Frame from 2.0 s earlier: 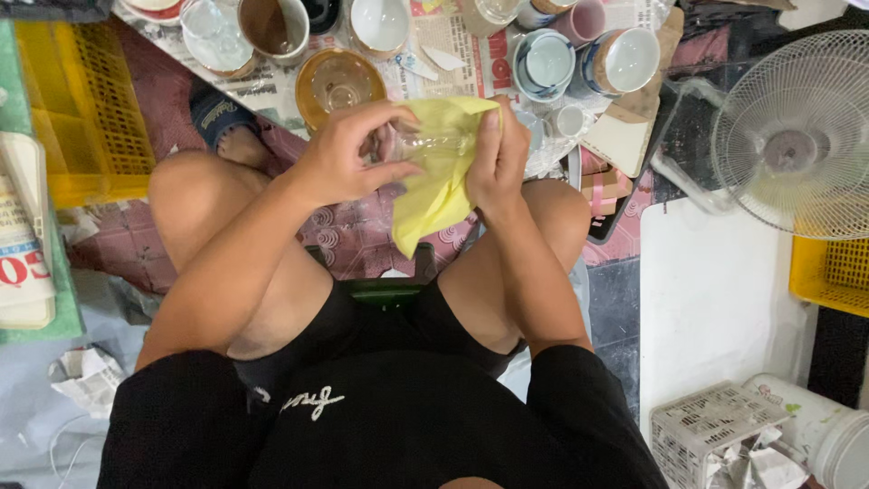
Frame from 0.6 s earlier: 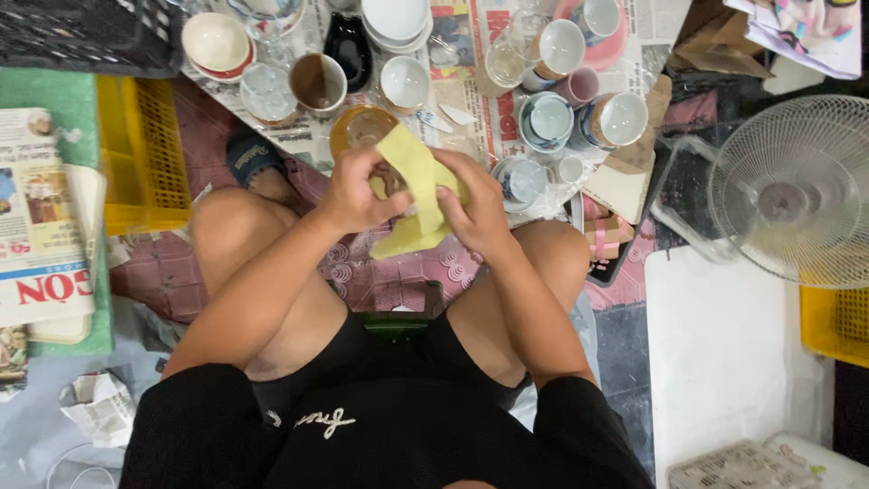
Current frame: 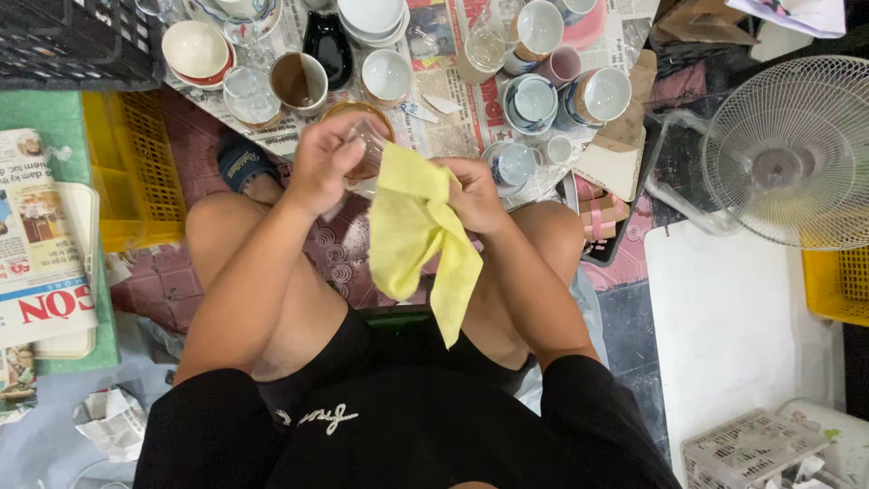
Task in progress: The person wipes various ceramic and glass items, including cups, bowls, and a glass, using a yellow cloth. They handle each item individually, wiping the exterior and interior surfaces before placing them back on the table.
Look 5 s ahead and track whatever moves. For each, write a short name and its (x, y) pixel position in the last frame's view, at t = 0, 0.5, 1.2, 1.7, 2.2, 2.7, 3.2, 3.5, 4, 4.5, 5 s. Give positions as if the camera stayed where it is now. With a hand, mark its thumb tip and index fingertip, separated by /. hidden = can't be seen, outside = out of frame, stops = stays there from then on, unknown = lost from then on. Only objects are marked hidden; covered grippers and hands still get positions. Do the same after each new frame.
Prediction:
yellow cloth: (418, 234) (419, 221) (411, 225) (412, 221) (432, 209) (469, 191) (471, 190) (454, 173) (425, 177) (383, 216) (423, 194)
small clear glass: (364, 156) (264, 69) (293, 67) (299, 71) (296, 80) (294, 90) stops
tall clear glass: (485, 46) (485, 46) (485, 46) (485, 46) (485, 46) (485, 46) (497, 27) (424, 61) (382, 171) (346, 173) (357, 220)
left hand: (359, 143)/(380, 132) (293, 67)/(266, 51) (318, 75)/(292, 53) (323, 86)/(296, 61) (385, 85)/(373, 54) (491, 91)/(481, 4) (510, 53)/outside (444, 68)/outside (406, 199)/(387, 132) (351, 203)/(369, 136) (331, 222)/(394, 193)
right hand: (442, 181)/(426, 176) (452, 182)/(453, 192) (436, 188)/(433, 189) (438, 187)/(435, 189) (472, 173)/(466, 181) (507, 157)/(501, 167) (507, 154)/(503, 168) (510, 134)/(488, 146) (453, 197)/(447, 136) (399, 225)/(406, 148) (440, 176)/(439, 162)

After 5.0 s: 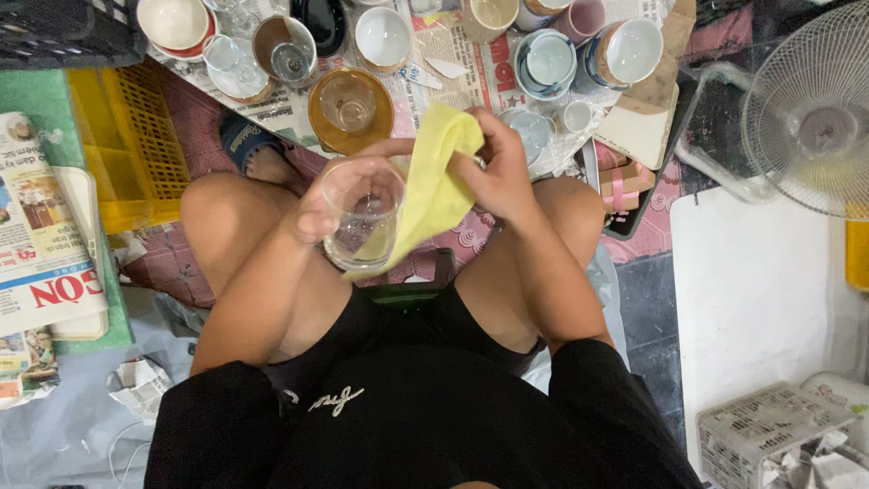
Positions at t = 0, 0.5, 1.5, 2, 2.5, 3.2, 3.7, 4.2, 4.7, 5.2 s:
yellow cloth: (434, 177) (444, 178) (363, 191) (359, 147) (346, 163) (370, 170) (385, 172) (407, 168) (409, 159) (396, 164)
tall clear glass: (363, 213) (342, 217) hidden hidden hidden hidden hidden (368, 180) (362, 168) hidden
left hand: (332, 222)/(401, 181) (298, 223)/(386, 206) (360, 169)/(397, 128) (385, 164)/(402, 119) (378, 155)/(387, 110) (385, 172)/(386, 140) (396, 202)/(380, 137) (401, 196)/(388, 132) (405, 192)/(373, 131) (392, 192)/(379, 139)
right hand: (452, 156)/(451, 140) (480, 160)/(471, 143) (411, 270)/(400, 220) (392, 202)/(422, 120) (425, 174)/(427, 101) (401, 211)/(413, 143) (415, 193)/(425, 137) (426, 166)/(428, 129) (425, 168)/(429, 115) (404, 209)/(420, 139)

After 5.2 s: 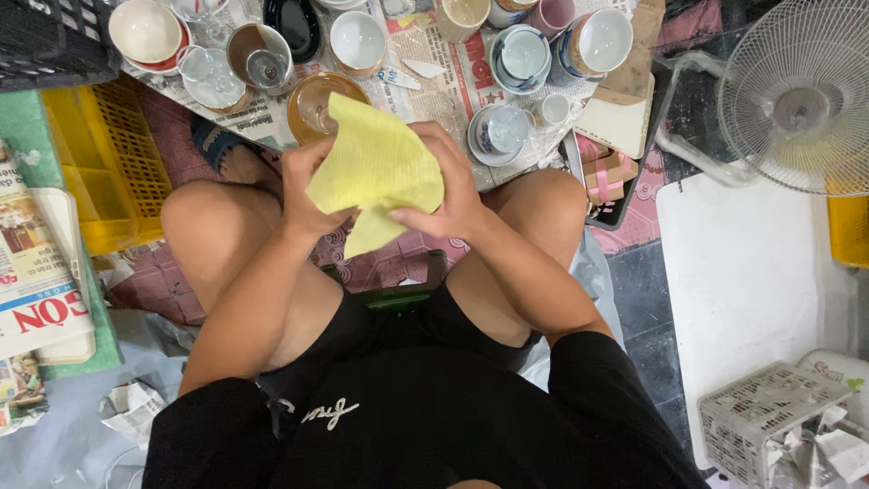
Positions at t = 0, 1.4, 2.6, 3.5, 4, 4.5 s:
yellow cloth: (377, 170) (390, 159) (389, 151) (375, 171) (353, 166) (357, 166)
left hand: (375, 198)/(359, 147) (393, 211)/(365, 126) (371, 178)/(352, 128) (360, 155)/(355, 145) (328, 140)/(359, 131) (361, 151)/(369, 128)
right hand: (389, 213)/(399, 144) (410, 180)/(401, 121) (405, 187)/(405, 122) (391, 200)/(407, 140) (386, 218)/(382, 181) (385, 206)/(392, 157)

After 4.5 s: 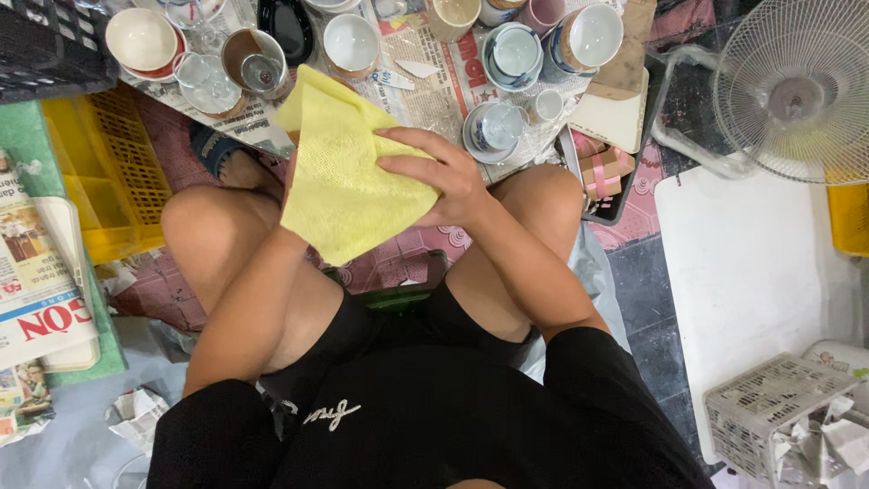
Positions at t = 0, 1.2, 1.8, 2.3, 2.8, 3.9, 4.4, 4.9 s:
yellow cloth: (350, 170) (373, 154) (369, 168) (350, 201) (351, 220) (371, 156) (393, 153) (378, 173)
tall clear glass: hidden hidden (353, 200) hidden hidden hidden hidden (364, 144)
left hand: (355, 155)/(363, 132) (385, 190)/(356, 146) (390, 191)/(368, 141) (371, 185)/(372, 150) (364, 181)/(382, 160) (387, 196)/(379, 150) (388, 190)/(370, 140) (374, 169)/(373, 129)
right hand: (380, 208)/(384, 159) (418, 157)/(402, 123) (404, 192)/(389, 119) (396, 232)/(382, 184) (389, 237)/(400, 220) (412, 183)/(414, 187) (423, 172)/(422, 178) (397, 198)/(401, 184)

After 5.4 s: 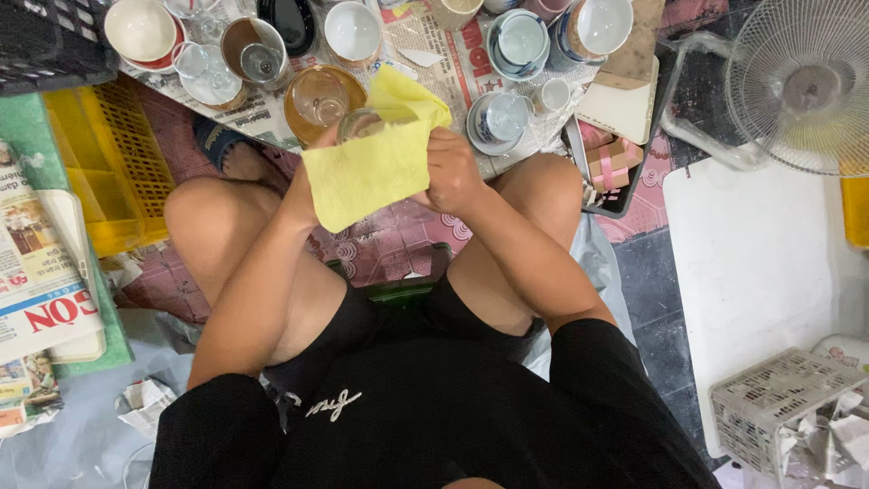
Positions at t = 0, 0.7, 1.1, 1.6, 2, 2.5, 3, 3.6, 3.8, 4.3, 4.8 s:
yellow cloth: (380, 152) (382, 145) (386, 141) (367, 137) (379, 161) (399, 176) (388, 132) (384, 141) (374, 159) (352, 132) (362, 136)
tall clear glass: (363, 128) hidden hidden hidden hidden hidden (346, 148) (349, 137) (345, 140) hidden hidden
left hand: (369, 164)/(372, 114) (399, 182)/(374, 136) (396, 179)/(363, 113) (334, 127)/(362, 102) (389, 186)/(375, 125) (343, 207)/(387, 139) (358, 169)/(361, 114) (354, 166)/(362, 112) (338, 164)/(365, 122) (334, 144)/(358, 119) (381, 178)/(378, 136)
right hand: (395, 181)/(401, 168) (420, 147)/(421, 169) (408, 165)/(404, 135) (414, 171)/(410, 81) (441, 154)/(401, 73) (463, 125)/(474, 102) (446, 158)/(413, 131) (420, 160)/(408, 148) (411, 180)/(410, 169) (393, 189)/(390, 177) (401, 170)/(404, 87)

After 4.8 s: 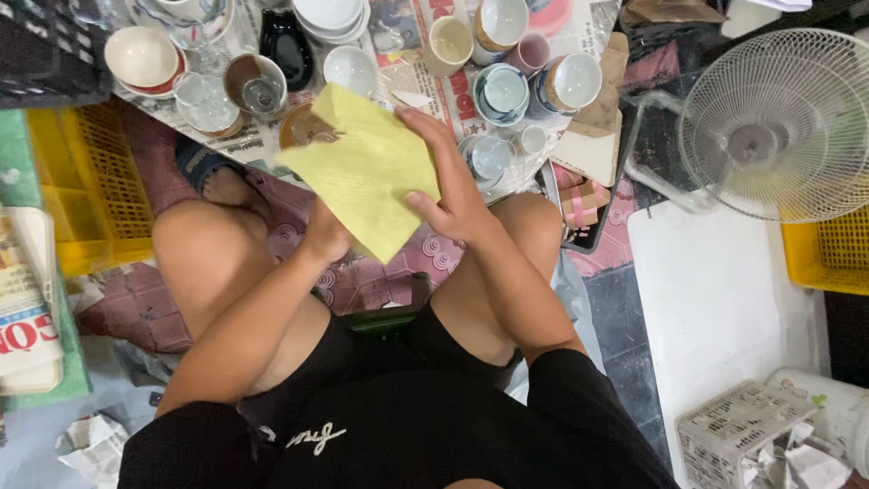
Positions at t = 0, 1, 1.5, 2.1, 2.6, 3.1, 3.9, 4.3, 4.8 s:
yellow cloth: (367, 166) (383, 208) (368, 182) (394, 184) (377, 188) (393, 182) (338, 224) (331, 252) (351, 230)
tall clear glass: hidden hidden hidden (364, 201) (362, 201) (360, 202) hidden hidden (311, 228)
left hand: (376, 207)/(374, 169) (381, 223)/(369, 169) (363, 201)/(373, 180) (391, 211)/(372, 155) (362, 199)/(373, 184) (374, 212)/(373, 170) (344, 234)/(370, 183) (341, 263)/(357, 210) (337, 259)/(347, 213)
right hand: (401, 199)/(408, 124) (408, 226)/(415, 159) (391, 210)/(387, 174) (425, 164)/(418, 138) (408, 223)/(412, 176) (429, 181)/(412, 148) (363, 274)/(359, 253) (363, 288)/(349, 295) (382, 281)/(372, 254)

